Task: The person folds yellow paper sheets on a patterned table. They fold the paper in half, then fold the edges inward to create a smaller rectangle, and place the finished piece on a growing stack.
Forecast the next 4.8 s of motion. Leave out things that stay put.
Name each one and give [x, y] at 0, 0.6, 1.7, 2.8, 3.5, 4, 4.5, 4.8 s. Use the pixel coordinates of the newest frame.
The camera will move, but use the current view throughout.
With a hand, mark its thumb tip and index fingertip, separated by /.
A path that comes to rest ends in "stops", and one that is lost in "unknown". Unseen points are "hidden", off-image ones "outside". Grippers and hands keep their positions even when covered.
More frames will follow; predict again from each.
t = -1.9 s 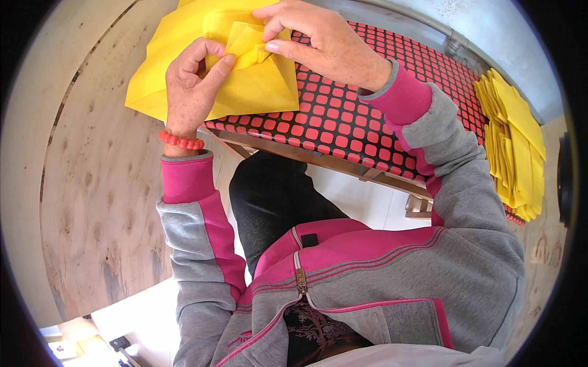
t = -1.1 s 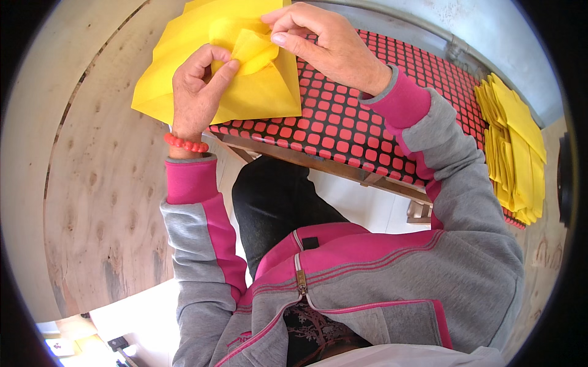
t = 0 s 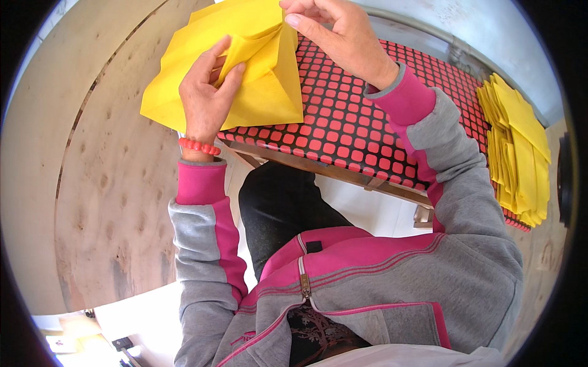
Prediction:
yellow paper sheets: [230, 48] [245, 30] [292, 28] [386, 97] [393, 109] [394, 105] stops
left hand: [239, 65]/[227, 40] [236, 59]/[232, 46] [272, 56]/[314, 25] [344, 125]/[339, 105] [383, 94]/[382, 73] [387, 96]/[382, 72] [383, 104]/[375, 79] [379, 99]/[370, 80]
right hand: [291, 19]/[292, 15] outside outside/[321, 6] [418, 78]/[423, 74] [429, 89]/[427, 84] [430, 68]/[433, 74] [431, 75]/[436, 84] [432, 92]/[436, 95]

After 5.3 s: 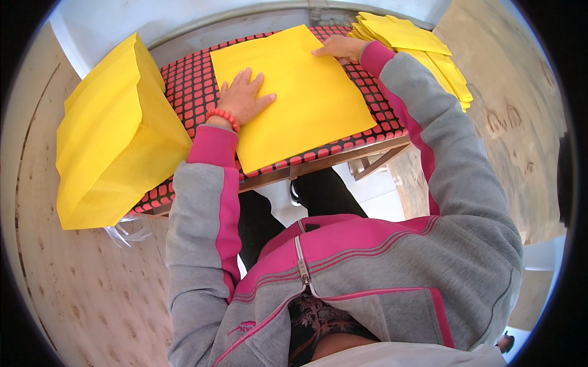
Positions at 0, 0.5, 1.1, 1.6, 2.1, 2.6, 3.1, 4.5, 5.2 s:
yellow paper sheets: [288, 92] [290, 97] [292, 92] [298, 87] [299, 85] [302, 87] [299, 81] [308, 88] [308, 89]
left hand: [272, 99]/[259, 76] [274, 99]/[258, 74] [272, 97]/[257, 79] [277, 99]/[260, 79] [277, 101]/[262, 79] [279, 101]/[274, 86] [279, 100]/[269, 85] [277, 102]/[264, 88] [273, 97]/[261, 86]
right hand: [311, 54]/[316, 58] [294, 45]/[298, 40] [305, 51]/[308, 45] [323, 52]/[325, 50] [341, 59]/[344, 63] [353, 68]/[356, 74] [354, 82]/[356, 79] [324, 41]/[327, 40] [336, 55]/[346, 49]

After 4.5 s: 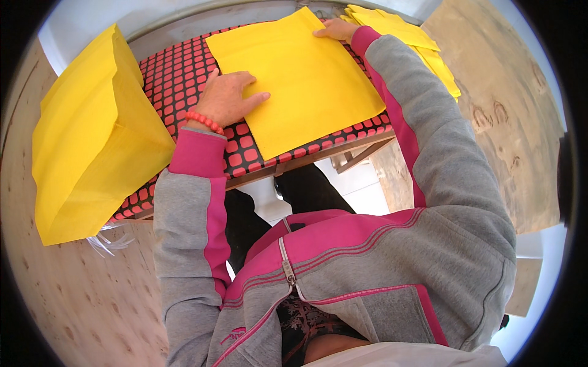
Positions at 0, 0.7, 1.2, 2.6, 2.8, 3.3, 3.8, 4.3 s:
yellow paper sheets: [293, 81] [294, 81] [294, 85] [292, 102] [291, 102] [285, 95] [289, 91] [287, 90]
left hand: [262, 95]/[248, 81] [258, 90]/[245, 78] [256, 88]/[243, 78] [258, 149]/[259, 153] [249, 152]/[253, 152] [207, 163]/[210, 151] [197, 127]/[195, 125] [194, 117]/[189, 119]
right hand: [310, 33]/[313, 32] [322, 48]/[333, 42] [326, 53]/[329, 58] [308, 177]/[309, 158] [322, 131]/[317, 113] [367, 111]/[367, 107] [364, 87]/[362, 77] [356, 81]/[362, 79]

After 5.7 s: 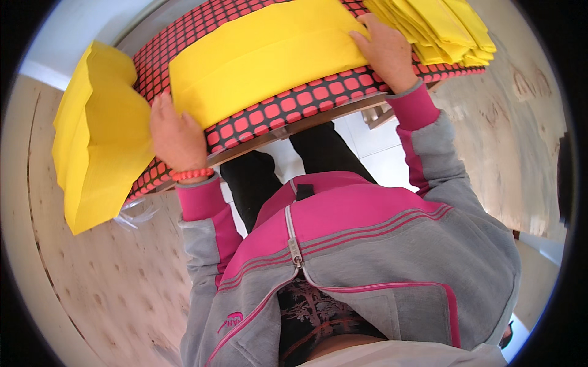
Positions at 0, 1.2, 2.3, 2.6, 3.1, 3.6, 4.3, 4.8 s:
yellow paper sheets: [268, 55] [272, 55] [267, 60] [267, 57] [275, 54] [274, 52] [270, 44] [273, 80]
left hand: [183, 106]/[169, 91] [273, 111]/[253, 75] [283, 118]/[255, 81] [225, 137]/[194, 110] [268, 112]/[252, 81] [236, 114]/[221, 85] [231, 86]/[247, 67] [240, 145]/[256, 138]
right hand: [351, 32]/[362, 23] [257, 116]/[257, 83] unknown

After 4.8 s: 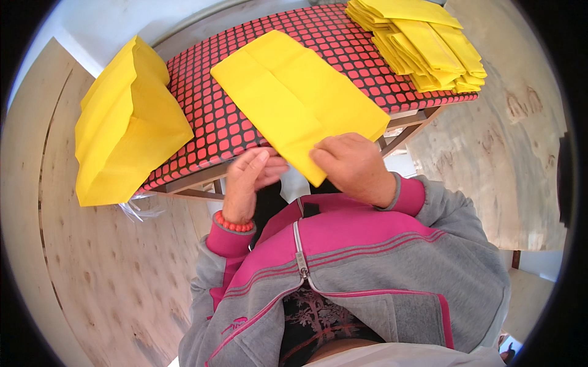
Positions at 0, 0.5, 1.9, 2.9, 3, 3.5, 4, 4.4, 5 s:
yellow paper sheets: [294, 96] [285, 111] [308, 87] [300, 76] stops
left hand: [259, 149]/[272, 147] [267, 163]/[274, 146] [284, 129]/[285, 101] [215, 113]/[217, 112] [213, 106]/[213, 108] [212, 99]/[209, 104] [210, 101]/[206, 99] [210, 103]/[200, 93] [314, 95]/[303, 67]
right hand: [322, 165]/[320, 156] [348, 137]/[345, 111] [300, 116]/[302, 112] [378, 79]/[379, 74] [376, 75]/[378, 73] [372, 67]/[378, 63] [368, 66]/[374, 63] [369, 63]/[373, 54] [366, 64]/[372, 51]

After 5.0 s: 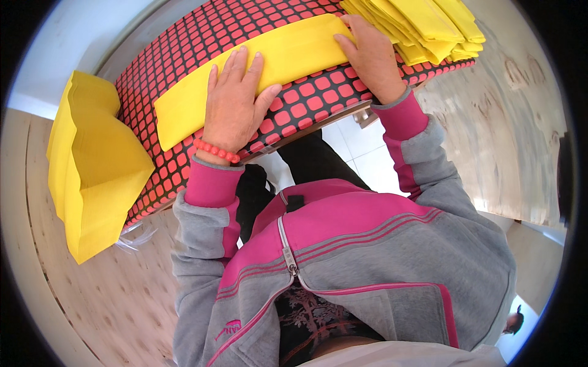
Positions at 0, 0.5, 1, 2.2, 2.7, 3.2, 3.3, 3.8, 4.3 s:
left hand: [276, 87]/[257, 55] [272, 85]/[254, 56] [268, 80]/[256, 55] [266, 80]/[256, 56] [257, 74]/[254, 52] [264, 79]/[256, 55] [265, 78]/[257, 55] [237, 102]/[221, 100] [202, 134]/[186, 129]
right hand: [337, 35]/[343, 18] [321, 45]/[327, 26] [292, 95]/[299, 78] [305, 81]/[317, 66] [272, 91]/[272, 80] [317, 80]/[326, 67] [317, 79]/[322, 63] [269, 67]/[272, 41] [267, 72]/[272, 42]

